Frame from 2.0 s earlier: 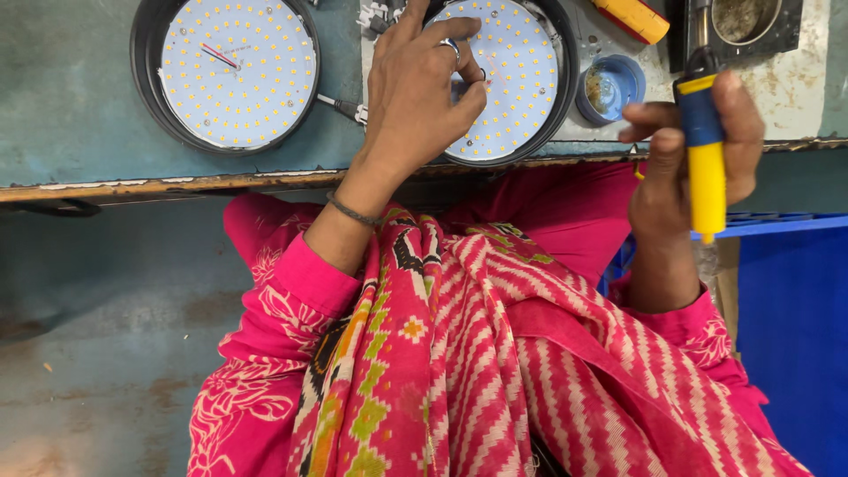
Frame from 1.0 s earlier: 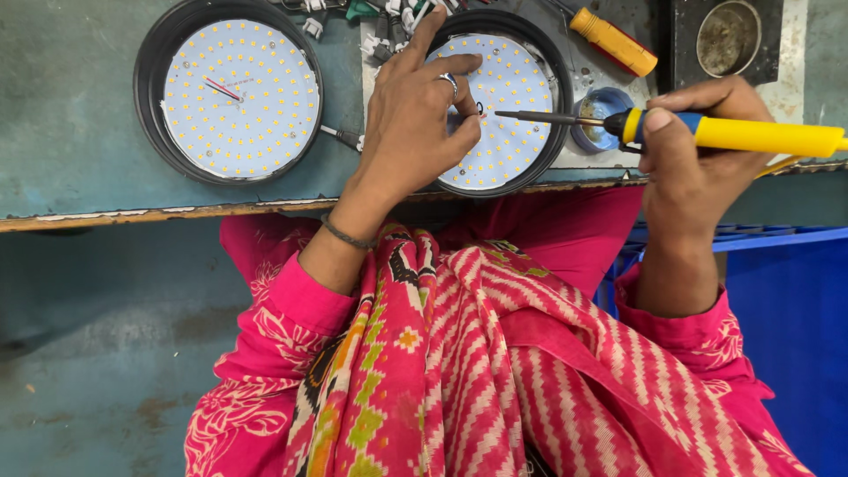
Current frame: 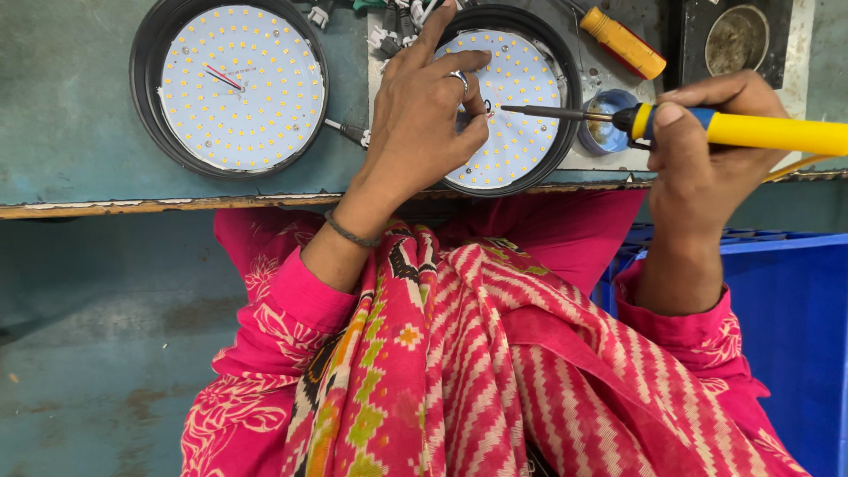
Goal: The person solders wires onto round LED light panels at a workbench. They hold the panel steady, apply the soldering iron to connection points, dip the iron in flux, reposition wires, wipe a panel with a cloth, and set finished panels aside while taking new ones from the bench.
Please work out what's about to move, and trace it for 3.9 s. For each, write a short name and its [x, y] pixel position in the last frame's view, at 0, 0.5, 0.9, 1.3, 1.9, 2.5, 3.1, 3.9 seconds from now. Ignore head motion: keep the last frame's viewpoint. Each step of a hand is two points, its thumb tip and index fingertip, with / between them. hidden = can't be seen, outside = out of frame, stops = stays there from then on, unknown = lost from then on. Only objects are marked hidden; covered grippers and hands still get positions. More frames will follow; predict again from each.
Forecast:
yellow and blue soldering iron: [678, 123] [671, 119] [681, 122] [684, 116] [706, 113] [730, 106] [703, 103] [713, 103]
round LED panel in black housing: [496, 101] [496, 101] [497, 101] [500, 99] [499, 99] [502, 97] [509, 95] [514, 96]
left hand: [473, 118]/[467, 122] [475, 117]/[468, 119] [476, 116]/[471, 118] [479, 113]/[471, 117] [479, 110]/[470, 112] [487, 110]/[482, 98] [491, 102]/[482, 92] [495, 100]/[483, 97]
right hand: [669, 104]/[680, 105] [662, 101]/[673, 102] [671, 100]/[681, 106] [678, 98]/[691, 99] [707, 95]/[706, 95] [751, 84]/[725, 98] [697, 77]/[695, 86] [709, 76]/[705, 86]

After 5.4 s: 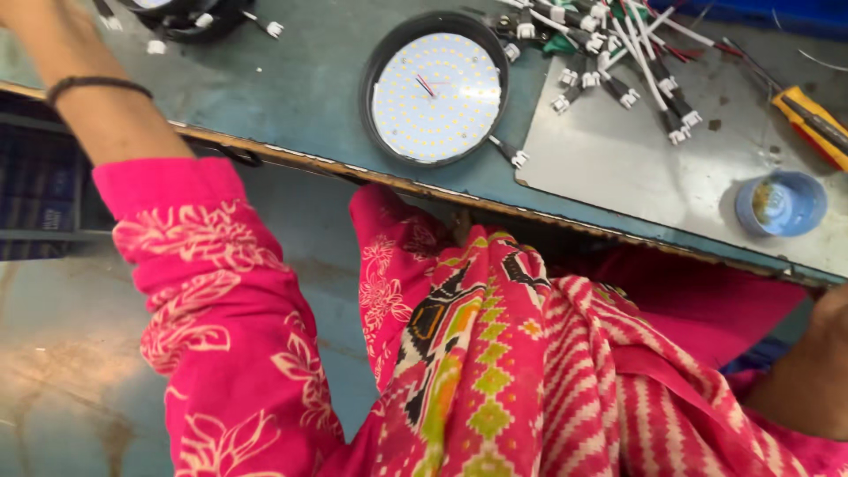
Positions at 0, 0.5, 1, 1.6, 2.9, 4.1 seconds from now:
yellow and blue soldering iron: hidden hidden outside outside [762, 175] outside
round LED panel in black housing: [435, 91] [435, 91] [424, 105] [602, 160] [608, 157] [614, 162]

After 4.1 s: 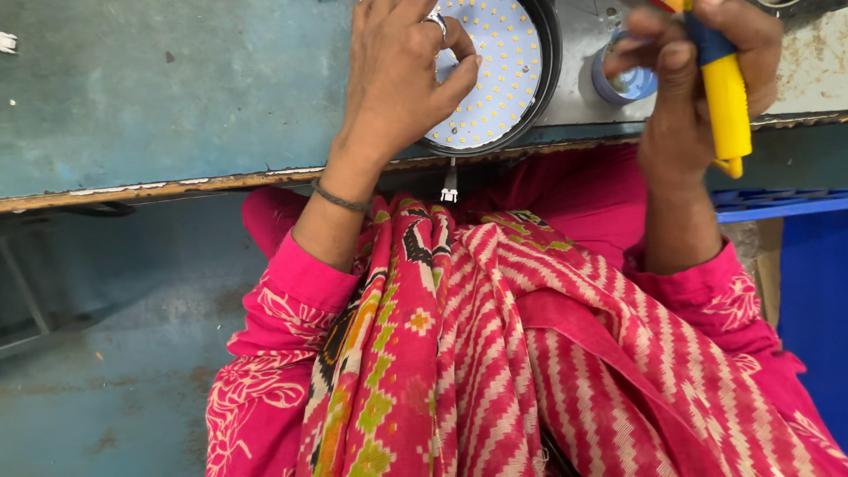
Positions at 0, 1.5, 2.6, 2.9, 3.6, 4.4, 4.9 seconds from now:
yellow and blue soldering iron: [713, 42] outside [603, 5] [607, 6] [625, 2] [770, 1] [760, 54]
round LED panel in black housing: [470, 66] [484, 58] [494, 70] [495, 69] [496, 68] [491, 74] [494, 74]
small blue flux cup: [624, 72] [558, 52] [543, 39] [543, 41] [547, 46] [654, 28] [666, 39]
left hand: [467, 62]/[460, 56] [479, 63]/[471, 59] [493, 74]/[483, 68] [492, 74]/[484, 69] [493, 73]/[481, 69] [472, 77]/[462, 80] [474, 77]/[467, 80]
right hand: [667, 55]/[708, 16] [539, 102]/outside [527, 80]/[576, 3] [528, 82]/[579, 11] [529, 88]/outside [621, 73]/outside [730, 83]/[789, 15]

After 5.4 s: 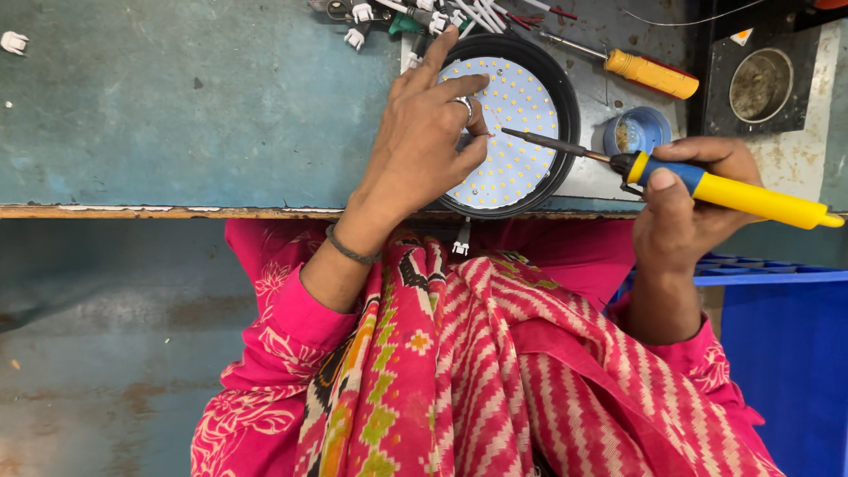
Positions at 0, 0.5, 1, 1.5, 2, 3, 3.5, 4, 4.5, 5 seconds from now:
yellow and blue soldering iron: [669, 175] [663, 168] [669, 165] [663, 164] [663, 164] [791, 154] [760, 141] [753, 127] [745, 137] [739, 143]
right hand: [670, 172]/[676, 163] [652, 165]/[664, 155] [660, 159]/[670, 153] [650, 159]/[665, 146] [651, 159]/[664, 147] [796, 139]/[798, 149] [742, 128]/[748, 129] [740, 121]/[745, 121] [733, 130]/[740, 133] [724, 134]/[730, 136]

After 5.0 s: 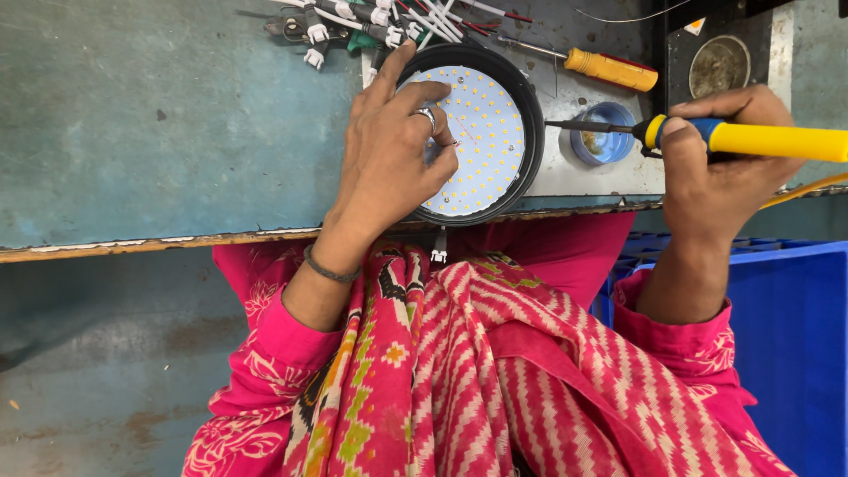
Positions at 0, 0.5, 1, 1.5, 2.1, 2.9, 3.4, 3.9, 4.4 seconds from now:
yellow and blue soldering iron: [697, 134] [740, 123] [632, 141] [629, 137] [634, 134] [636, 135] [630, 136] [642, 136] [630, 135]
right hand: [682, 126]/[688, 128] [748, 105]/[745, 110] [619, 131]/[627, 132] [619, 128]/[628, 119] [622, 123]/[631, 115] [626, 124]/[633, 116] [617, 129]/[622, 126] [632, 124]/[642, 115] [615, 127]/[621, 126]

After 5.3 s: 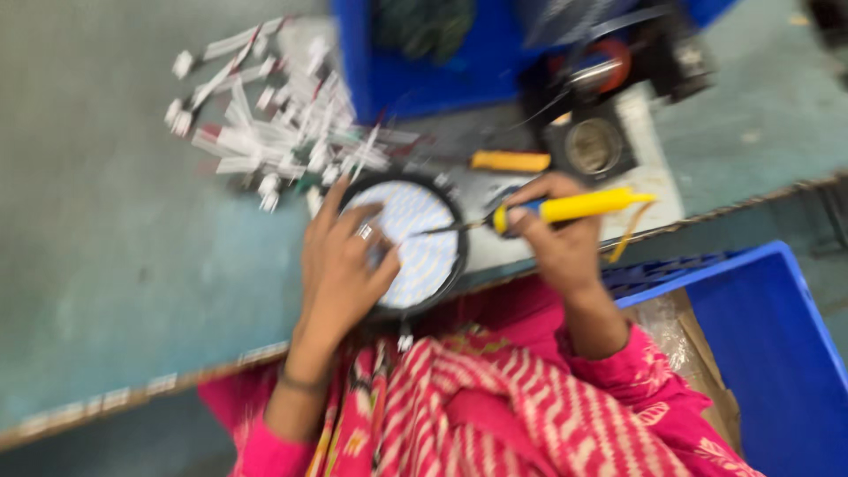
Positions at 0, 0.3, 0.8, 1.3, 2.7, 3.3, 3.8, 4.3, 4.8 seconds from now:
yellow and blue soldering iron: [526, 215] [524, 222] [523, 227] [585, 234] [523, 246] [608, 223] [567, 205] stops
round LED panel in black housing: [399, 245] [375, 246] [344, 249] [333, 270] [436, 223] [444, 228] [436, 226] [433, 224] [447, 234]
small blue flux cup: [505, 205] [505, 205] [505, 205] [505, 205] [505, 205] [505, 205] [505, 205] [532, 223] [510, 229]
left hand: [393, 249]/[383, 246] [334, 256]/[326, 235] [332, 300]/[319, 300] [272, 229]/[259, 212] [425, 221]/[437, 219] [438, 231]/[430, 229] [430, 223]/[423, 217] [426, 221]/[419, 217] [443, 242]/[442, 232]
right hand: [518, 212]/[519, 203] [519, 221]/[516, 206] [520, 235]/[518, 208] [577, 257]/[590, 210] [509, 263]/[521, 228] [598, 243]/[618, 201] [528, 238]/[565, 199] [526, 232]/[570, 201] [511, 253]/[570, 208]

